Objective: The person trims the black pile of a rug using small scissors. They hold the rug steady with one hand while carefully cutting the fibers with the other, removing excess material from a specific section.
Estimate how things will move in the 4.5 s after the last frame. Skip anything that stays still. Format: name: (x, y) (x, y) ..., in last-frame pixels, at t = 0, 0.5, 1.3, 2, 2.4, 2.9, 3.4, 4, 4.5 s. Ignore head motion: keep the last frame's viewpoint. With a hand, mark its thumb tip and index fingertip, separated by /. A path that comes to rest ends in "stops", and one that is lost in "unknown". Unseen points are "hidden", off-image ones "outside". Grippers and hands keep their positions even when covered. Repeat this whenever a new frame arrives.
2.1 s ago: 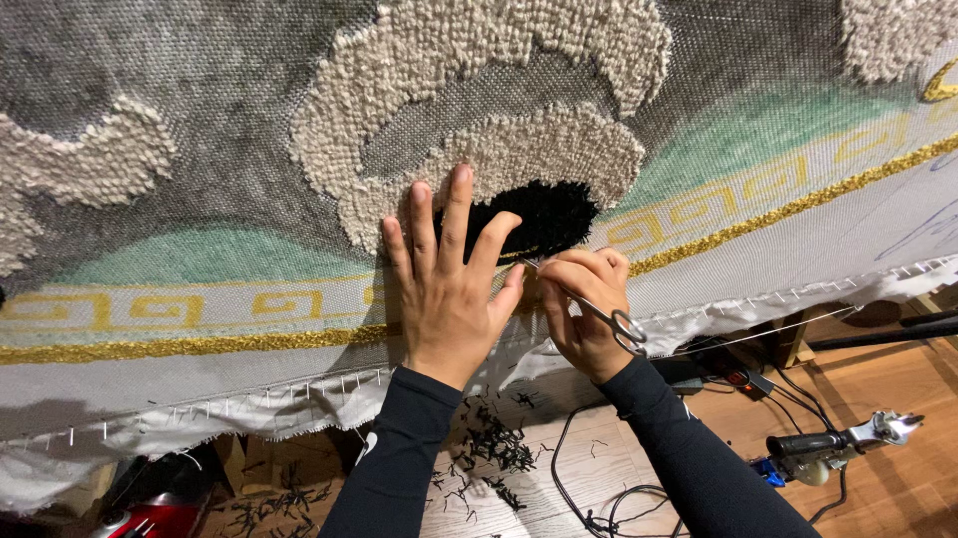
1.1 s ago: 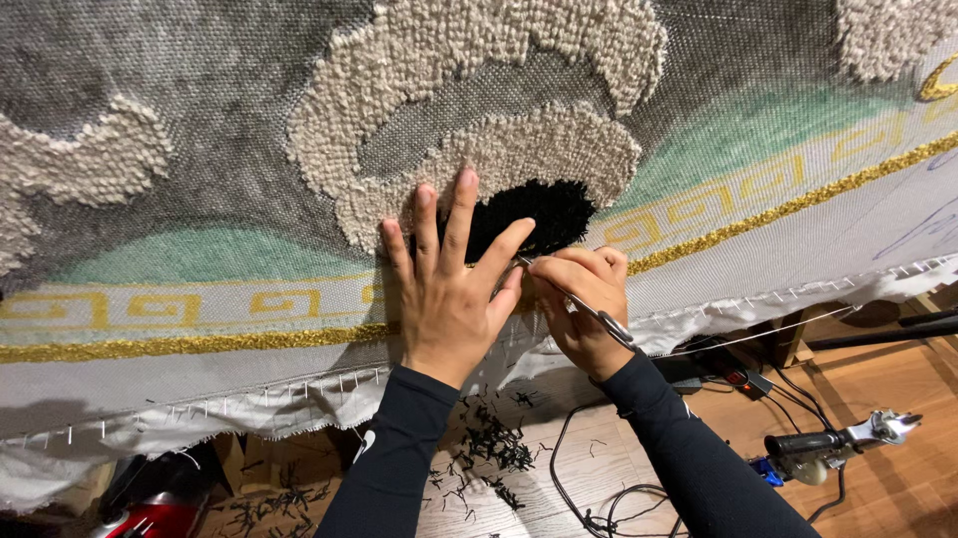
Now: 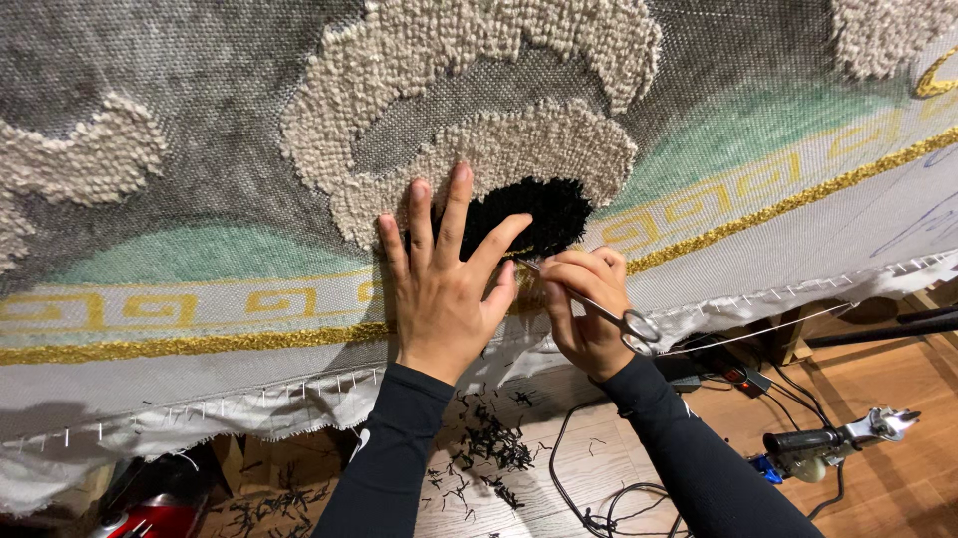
small silver scissors: (593, 306) (576, 304) (599, 309) (587, 307) (606, 314) (600, 306) (627, 301) (646, 270) (618, 290)
left hand: (507, 263)/(523, 217) (508, 261)/(523, 217) (510, 270)/(525, 219) (511, 265)/(525, 218) (514, 265)/(525, 219) (521, 265)/(529, 218) (513, 270)/(511, 227) (536, 266)/(523, 213) (527, 258)/(509, 191)
right hand: (547, 279)/(546, 270) (535, 279)/(532, 269) (555, 280)/(551, 273) (540, 279)/(540, 271) (565, 286)/(563, 281) (553, 276)/(555, 264) (577, 281)/(583, 266) (601, 261)/(596, 248) (573, 272)/(575, 256)

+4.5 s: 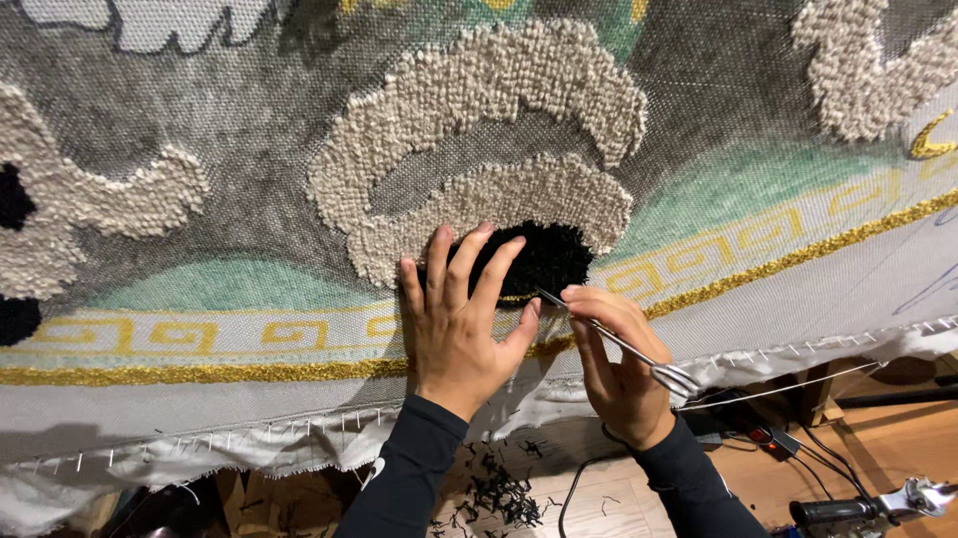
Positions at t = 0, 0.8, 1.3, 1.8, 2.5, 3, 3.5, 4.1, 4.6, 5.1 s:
small silver scissors: (618, 341) (595, 336) (609, 332) (603, 331) (604, 331) (600, 332) (599, 331) (592, 337) (602, 328) (609, 334)
left hand: (532, 305)/(515, 242) (531, 307)/(521, 242) (534, 306)/(533, 248) stops
right hand: (575, 320)/(576, 306) (550, 308)/(547, 286) (564, 307)/(565, 298) (555, 304)/(555, 287) (558, 308)/(556, 293) (553, 306)/(554, 293) (552, 305)/(554, 292) (544, 302)/(544, 288) (553, 304)/(553, 291) (558, 306)/(558, 291)

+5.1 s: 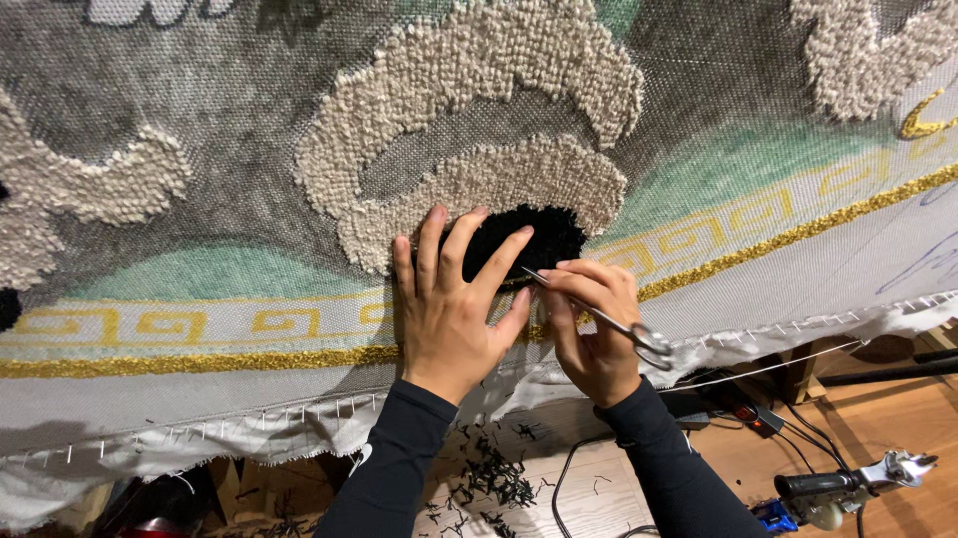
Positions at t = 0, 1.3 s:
small silver scissors: (602, 317) (582, 315)

